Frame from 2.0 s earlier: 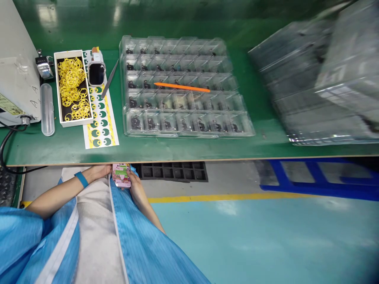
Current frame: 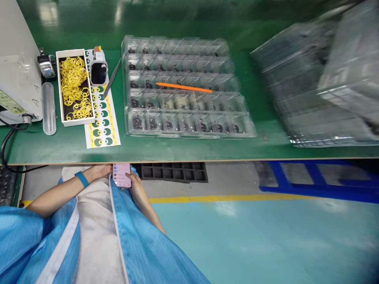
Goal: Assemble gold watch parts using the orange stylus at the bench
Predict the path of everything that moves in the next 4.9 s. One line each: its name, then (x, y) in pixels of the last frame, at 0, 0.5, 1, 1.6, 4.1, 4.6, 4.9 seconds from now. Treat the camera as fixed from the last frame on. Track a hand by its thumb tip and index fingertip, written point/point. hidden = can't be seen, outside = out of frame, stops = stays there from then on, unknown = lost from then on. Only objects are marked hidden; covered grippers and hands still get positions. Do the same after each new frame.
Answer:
left hand: (116, 152)/(121, 153) (116, 151)/(121, 153) (117, 152)/(121, 153) (116, 152)/(121, 153) (118, 151)/(124, 153) (122, 157)/(126, 158) (122, 158)/(125, 160)

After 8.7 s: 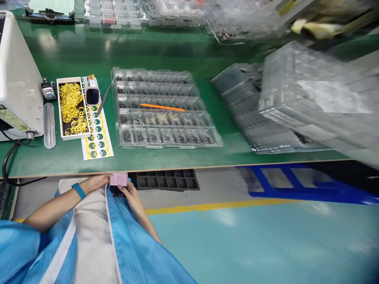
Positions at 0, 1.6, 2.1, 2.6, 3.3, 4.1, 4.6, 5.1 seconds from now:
left hand: (115, 169)/(118, 170) (116, 170)/(119, 171) (116, 171)/(119, 171) (115, 171)/(118, 173) (115, 172)/(118, 172) (113, 164)/(119, 166) stops

